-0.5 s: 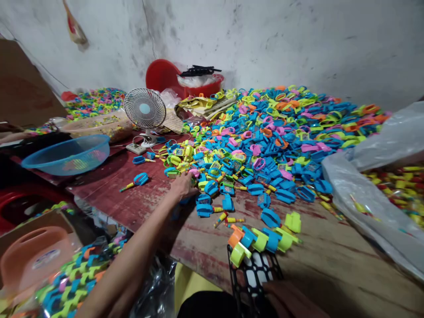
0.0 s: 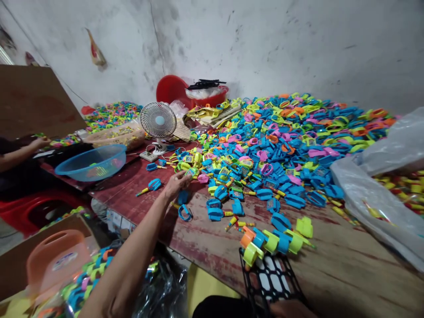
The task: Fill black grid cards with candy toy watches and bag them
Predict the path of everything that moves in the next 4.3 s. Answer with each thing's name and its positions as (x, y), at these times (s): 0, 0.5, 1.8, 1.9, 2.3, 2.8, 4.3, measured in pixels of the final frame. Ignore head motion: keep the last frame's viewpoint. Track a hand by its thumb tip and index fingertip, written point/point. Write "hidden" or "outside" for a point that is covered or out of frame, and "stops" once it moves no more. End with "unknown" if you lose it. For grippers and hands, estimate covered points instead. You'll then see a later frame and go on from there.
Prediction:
black grid card: hidden (272, 260) (282, 312) (281, 314) (277, 313) outside (298, 316)
green toy watch: hidden (190, 226) (277, 270) (275, 269) (266, 259) (266, 256) (276, 260)
blue toy watch: hidden (185, 286) hidden hidden hidden hidden (331, 290)
left hand: (192, 174)/(193, 175) (188, 213)/(195, 223) (264, 257)/(264, 241) (266, 263)/(266, 242) (273, 268)/(267, 240) unknown

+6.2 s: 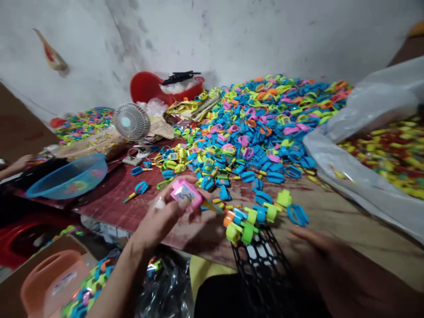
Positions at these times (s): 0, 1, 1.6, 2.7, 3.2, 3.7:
black grid card: (263, 261) (264, 279) (261, 282) (254, 278) (259, 279) (278, 275)
pink toy watch: (186, 194) (279, 236) (270, 235) (265, 229) (260, 227) hidden
left hand: (190, 195)/(202, 181) (257, 237)/(256, 207) (257, 236)/(258, 208) (273, 233)/(250, 214) (264, 227)/(249, 216) (270, 222)/(267, 197)
right hand: (294, 260)/(279, 237) (266, 240)/(262, 238) (267, 241)/(261, 239) (262, 242)/(256, 246) (274, 245)/(266, 240) (310, 237)/(316, 245)

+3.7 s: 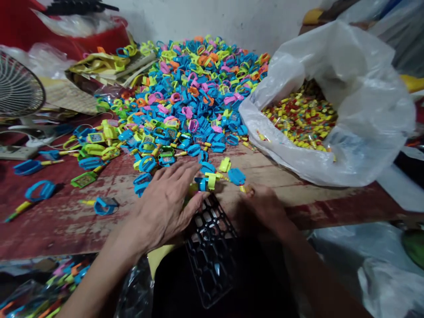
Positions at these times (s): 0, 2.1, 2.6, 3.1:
left hand: (204, 193)/(203, 168) (123, 153)/(116, 140) (128, 163)/(131, 151) (97, 146)/(94, 149)

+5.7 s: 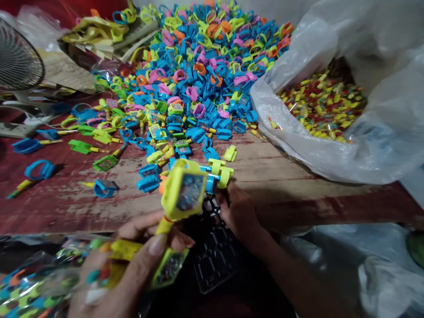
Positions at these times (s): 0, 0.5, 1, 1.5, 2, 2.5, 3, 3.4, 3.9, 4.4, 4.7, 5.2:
black grid card: (212, 238) (196, 234) (196, 234) (196, 234) (196, 234) (196, 234) (196, 234) (196, 234) (196, 234) (196, 234) (196, 234) (217, 212)
green toy watch: hidden (184, 204) (184, 204) (184, 204) (184, 204) (184, 204) (184, 204) (184, 204) (184, 204) (184, 204) (184, 204) (197, 207)
yellow toy watch: (184, 192) (198, 220) (235, 234) (277, 178) (251, 170) stops
yellow toy watch: (168, 268) (171, 293) (184, 315) (180, 254) (185, 267) (187, 306) (190, 300) (188, 274) (179, 279) (175, 260) (181, 253) (176, 224)
blue toy watch: hidden outside outside (162, 282) (159, 311) outside outside (190, 298) (167, 314) (181, 293) (186, 295) (226, 212)
left hand: (160, 231)/(160, 224) (180, 252)/(189, 263) (182, 260)/(197, 259) (174, 228)/(182, 225) (181, 251)/(189, 241) (196, 279)/(207, 269) outside/(208, 299) (196, 315)/(183, 263) outside/(182, 274) (173, 281)/(189, 278) (178, 270)/(184, 266) (187, 218)/(184, 205)
right hand: (222, 192)/(218, 192) (250, 222)/(240, 215) (209, 264)/(201, 247) (246, 196)/(248, 191) (252, 184)/(258, 190) (206, 277)/(185, 268) (192, 300)/(193, 300) (217, 269)/(207, 275) (209, 310)/(200, 311) (183, 309)/(178, 314) outside (207, 222)/(206, 226)

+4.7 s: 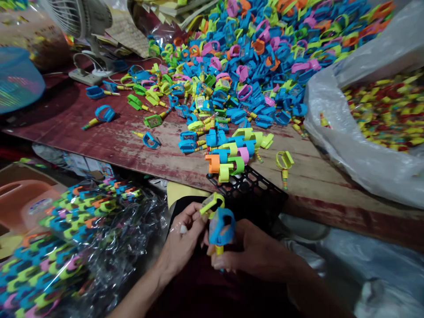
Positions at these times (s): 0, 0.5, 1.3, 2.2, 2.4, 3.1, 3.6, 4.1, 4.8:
black grid card: (246, 186) (265, 172) (273, 165) (266, 166) (271, 164) (270, 170) (266, 172) (265, 176) (261, 178)
green toy watch: (237, 165) (246, 166) (249, 150) (245, 150) (248, 148) (247, 149) (243, 151) (251, 145) (249, 147)
blue toy watch: (249, 148) (254, 146) (264, 138) (262, 137) (265, 136) (266, 137) (262, 140) (270, 136) (266, 136)
pink toy watch: (243, 155) (249, 156) (255, 144) (253, 144) (256, 143) (256, 143) (252, 145) (261, 140) (257, 141)
yellow toy watch: (212, 205) (210, 183) (195, 173) (210, 164) (214, 162) (209, 172) (196, 180) (212, 207) (254, 170)
blue toy watch: (222, 227) (262, 182) (253, 175) (241, 169) (242, 169) (238, 165) (234, 167) (244, 160) (239, 164)
left hand: (210, 214)/(211, 216) (223, 180)/(220, 171) (226, 156)/(219, 153) unknown
right hand: (213, 260)/(208, 258) (239, 188)/(236, 192) (242, 178)/(238, 179) (240, 176)/(234, 174) (240, 176)/(235, 179) (239, 178)/(235, 182) (240, 177)/(236, 177) (227, 209)/(217, 207) (251, 171)/(247, 172)

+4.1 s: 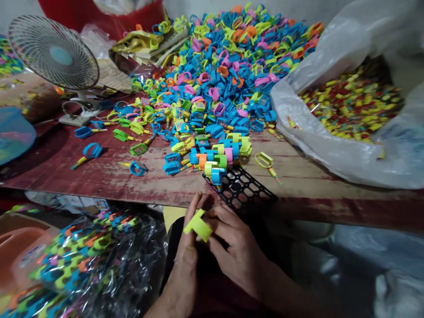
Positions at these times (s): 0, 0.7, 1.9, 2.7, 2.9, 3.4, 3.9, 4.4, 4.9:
black grid card: (238, 187) (240, 188) (244, 189) (238, 201) (235, 200) (235, 202) (235, 195) stops
yellow toy watch: (264, 161) (264, 161) (264, 160) (240, 173) (238, 170) (239, 166) (240, 163) (235, 165) (235, 165)
yellow toy watch: (198, 226) (237, 180) (233, 170) (230, 174) (229, 173) (232, 172) (233, 169) (226, 170) (226, 170)
right hand: (207, 226)/(198, 227) (232, 182)/(229, 184) (275, 169)/(273, 170) (242, 179)/(236, 177) (239, 176)/(234, 177) (238, 175)/(237, 182) (243, 176)/(238, 178) (247, 161)/(244, 159) (275, 169)/(271, 169)

